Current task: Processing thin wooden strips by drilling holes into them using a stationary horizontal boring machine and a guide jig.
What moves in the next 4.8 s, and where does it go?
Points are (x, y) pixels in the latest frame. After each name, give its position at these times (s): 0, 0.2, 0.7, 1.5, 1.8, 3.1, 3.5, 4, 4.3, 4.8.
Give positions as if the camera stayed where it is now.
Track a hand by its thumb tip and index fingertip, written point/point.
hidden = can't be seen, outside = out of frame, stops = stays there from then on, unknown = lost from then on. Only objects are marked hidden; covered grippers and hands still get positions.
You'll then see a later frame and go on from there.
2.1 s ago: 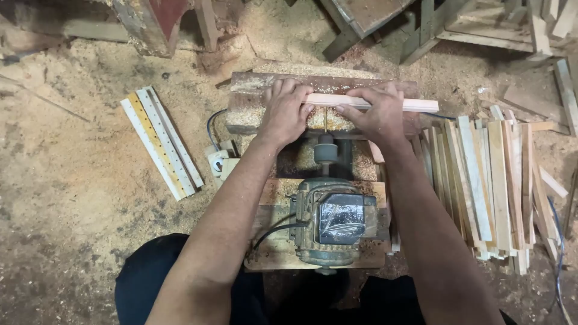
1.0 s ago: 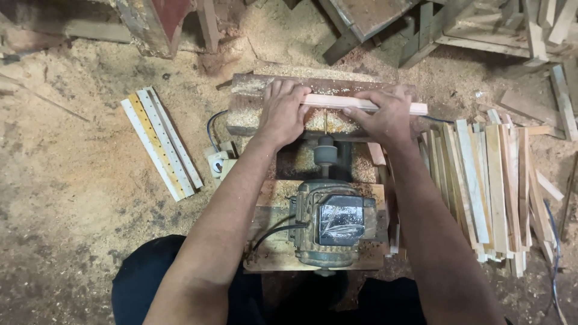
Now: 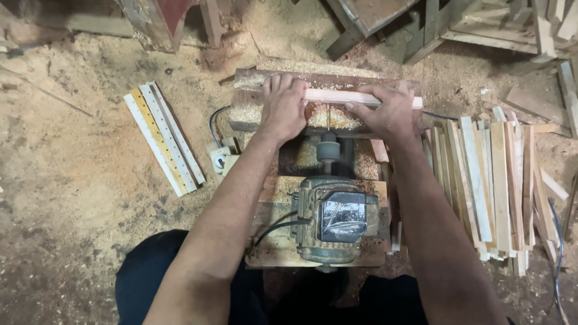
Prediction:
pale pink wooden strip: (346, 97) (342, 99) (341, 103) (331, 100) (331, 102) (318, 100) (305, 96) (304, 97) (301, 96) (293, 95)

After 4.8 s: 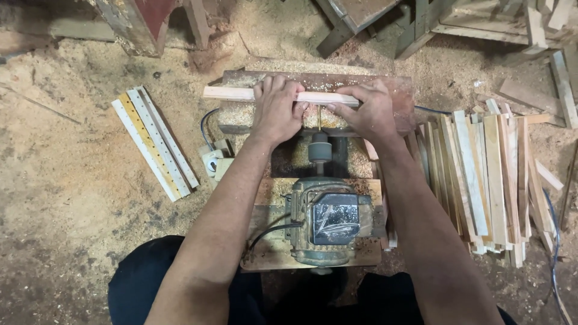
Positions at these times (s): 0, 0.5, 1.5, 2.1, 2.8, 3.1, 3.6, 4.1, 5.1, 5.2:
pale pink wooden strip: (282, 96) (281, 97) (267, 96) (265, 99) (255, 96) (255, 98) (311, 92) (354, 99) (383, 102) (384, 102)
left hand: (308, 106)/(301, 95) (305, 106)/(300, 97) (307, 105)/(301, 95) (305, 106)/(299, 98) (307, 106)/(303, 97) (308, 109)/(303, 100) (274, 103)/(268, 85) (287, 101)/(286, 95) (312, 106)/(312, 98) (312, 108)/(312, 101)
right hand: (331, 108)/(337, 92) (332, 109)/(338, 95) (331, 107)/(336, 94) (334, 109)/(341, 93) (329, 109)/(331, 95) (330, 110)/(332, 98) (360, 102)/(360, 97) (356, 107)/(357, 90) (341, 109)/(352, 98) (342, 109)/(352, 100)

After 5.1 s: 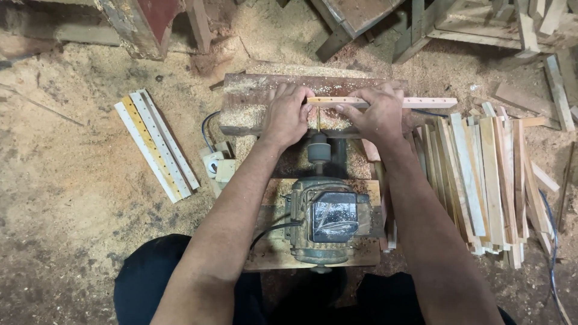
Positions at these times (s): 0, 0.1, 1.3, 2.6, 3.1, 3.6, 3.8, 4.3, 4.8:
pale pink wooden strip: (381, 103) (381, 103) (370, 105) (358, 105) (346, 101) (346, 102) (345, 103) (335, 100) (334, 102)
left hand: (312, 107)/(312, 100) (312, 109)/(311, 102) (309, 110)/(303, 106) (305, 109)/(300, 106) (306, 107)/(302, 102) (307, 108)/(302, 104) (307, 110)/(303, 106) (301, 106)/(300, 98) (306, 108)/(301, 101)
right hand: (340, 110)/(351, 99) (340, 110)/(350, 101) (330, 111)/(336, 103) (333, 109)/(344, 99) (334, 107)/(344, 97) (335, 109)/(345, 100) (335, 109)/(345, 99) (342, 105)/(352, 95) (341, 109)/(352, 100)

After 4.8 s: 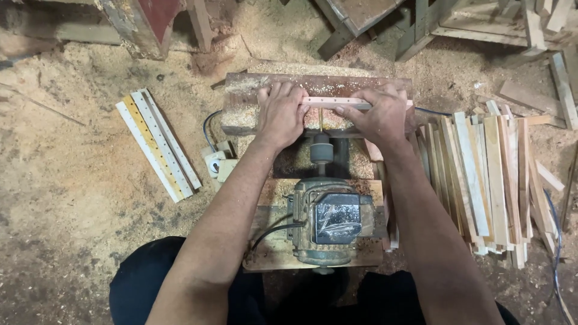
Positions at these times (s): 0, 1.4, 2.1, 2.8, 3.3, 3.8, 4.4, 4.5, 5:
pale pink wooden strip: (337, 103) (319, 102) (306, 100) (301, 100) (293, 98) (292, 100) (283, 97) stops
right hand: (343, 110)/(355, 100) (345, 111)/(356, 102) (340, 110)/(347, 98) (339, 108)/(349, 89) (334, 109)/(340, 99) stops

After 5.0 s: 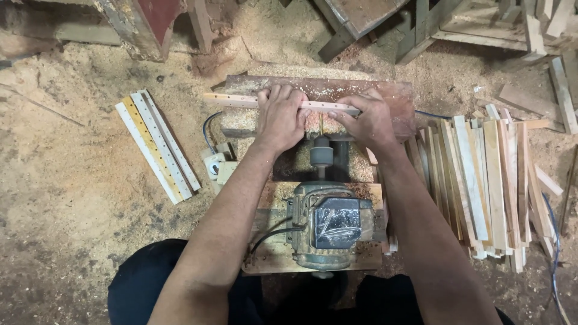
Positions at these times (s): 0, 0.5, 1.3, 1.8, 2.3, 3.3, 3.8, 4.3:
pale pink wooden strip: (281, 104) (269, 100) (263, 101) (258, 101) (257, 102) (193, 146) (129, 159) (124, 157)
left hand: (309, 113)/(302, 107) (311, 111)/(304, 104) (303, 108)/(297, 103) (311, 112)/(306, 108) (310, 113)/(305, 111) (203, 140)/(208, 136) (140, 160)/(141, 156) (136, 163)/(143, 158)
right hand: (334, 113)/(339, 104) (334, 112)/(336, 103) (336, 109)/(338, 98) (331, 114)/(332, 105) (333, 116)/(333, 108) (208, 157)/(216, 158) (151, 178)/(154, 172) (159, 182)/(156, 181)

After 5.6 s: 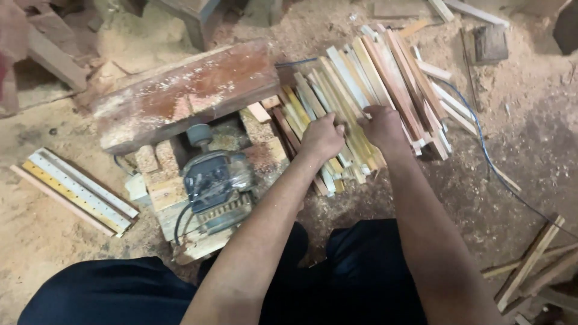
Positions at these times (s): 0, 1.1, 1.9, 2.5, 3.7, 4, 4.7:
yellowish tan wooden strip: (352, 112) (352, 112) (353, 113) (345, 81) (228, 67) stops
left hand: (343, 128)/(337, 120) (353, 142)/(352, 135) (358, 147)/(362, 132) (347, 122)/(341, 106) (166, 98)/(162, 87) (170, 98)/(166, 88) (170, 99)/(167, 90)
right hand: (357, 122)/(362, 112) (358, 129)/(364, 128) (354, 130)/(362, 128) (333, 106)/(340, 106) (196, 88)/(191, 73) (197, 89)/(196, 73) (197, 89)/(197, 70)

